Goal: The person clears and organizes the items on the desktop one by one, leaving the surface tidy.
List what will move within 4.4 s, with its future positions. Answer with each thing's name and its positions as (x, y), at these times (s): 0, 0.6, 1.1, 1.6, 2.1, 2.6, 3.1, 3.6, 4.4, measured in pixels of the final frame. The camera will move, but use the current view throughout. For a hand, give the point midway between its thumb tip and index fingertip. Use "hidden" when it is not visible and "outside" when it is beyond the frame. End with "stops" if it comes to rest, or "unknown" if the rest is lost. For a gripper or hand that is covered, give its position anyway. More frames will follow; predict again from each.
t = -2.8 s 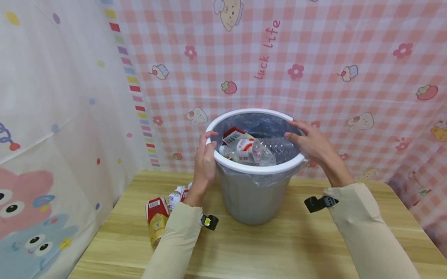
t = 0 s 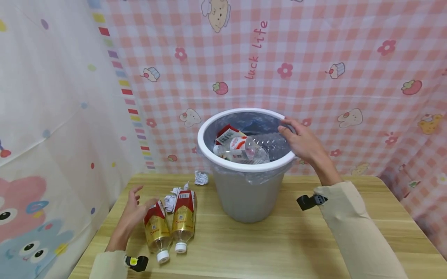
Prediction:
red and gold labeled plastic bottle: (157, 227) (159, 227) (158, 228) (157, 223) (156, 213) (157, 206) (162, 202) (164, 188) (154, 165)
left hand: (152, 189) (152, 200) (154, 202) (153, 197) (150, 186) (151, 179) (153, 174) (152, 162) (133, 146)

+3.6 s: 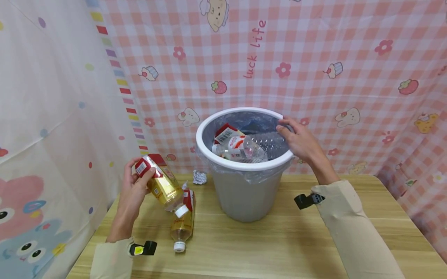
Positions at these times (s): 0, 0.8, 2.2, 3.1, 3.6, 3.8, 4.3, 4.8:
red and gold labeled plastic bottle: (162, 184) (152, 161) (180, 115) (211, 116) (224, 116) (231, 118) (239, 120) (246, 121)
left hand: (150, 161) (132, 146) (159, 105) (194, 101) (211, 102) (219, 105) (226, 112) (230, 116)

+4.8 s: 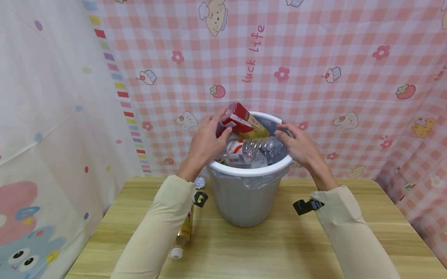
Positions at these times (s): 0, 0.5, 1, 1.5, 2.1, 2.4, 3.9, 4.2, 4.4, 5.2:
left hand: (228, 120) (237, 126) (240, 128) (243, 133) (244, 133) (243, 131) (232, 129) (227, 130) (222, 131) (191, 148)

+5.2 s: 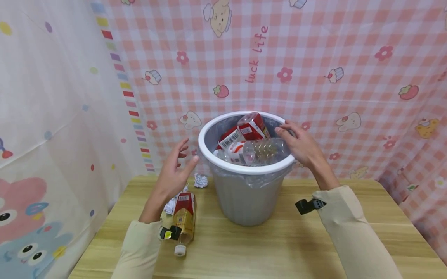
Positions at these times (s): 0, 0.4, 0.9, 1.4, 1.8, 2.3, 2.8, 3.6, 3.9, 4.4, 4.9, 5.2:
red and gold labeled plastic bottle: (184, 221) (184, 221) (184, 221) (184, 221) (184, 221) (184, 220) (185, 221) (186, 221) (186, 220) (187, 215) (185, 203) (181, 193)
left hand: (195, 147) (186, 161) (181, 178) (180, 186) (183, 190) (188, 194) (189, 195) (189, 194) (188, 194) (185, 189) (178, 177) (171, 169)

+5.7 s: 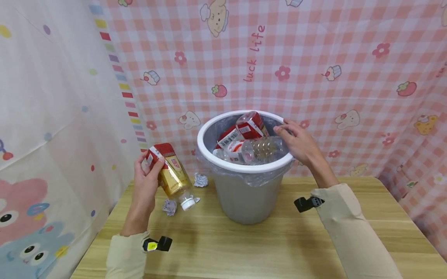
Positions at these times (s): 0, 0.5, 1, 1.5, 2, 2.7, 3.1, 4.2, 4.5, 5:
red and gold labeled plastic bottle: (172, 174) (168, 157) (173, 132) (204, 124) (222, 132) (231, 140) (231, 141) (231, 155) stops
left hand: (158, 153) (149, 140) (152, 120) (181, 111) (203, 119) (223, 130) stops

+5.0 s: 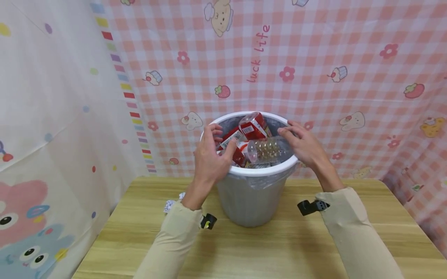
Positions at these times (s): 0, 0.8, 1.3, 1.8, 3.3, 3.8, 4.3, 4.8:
left hand: (228, 134) (195, 131) (181, 142) (173, 159) (168, 189) (168, 192) (173, 195) (179, 203)

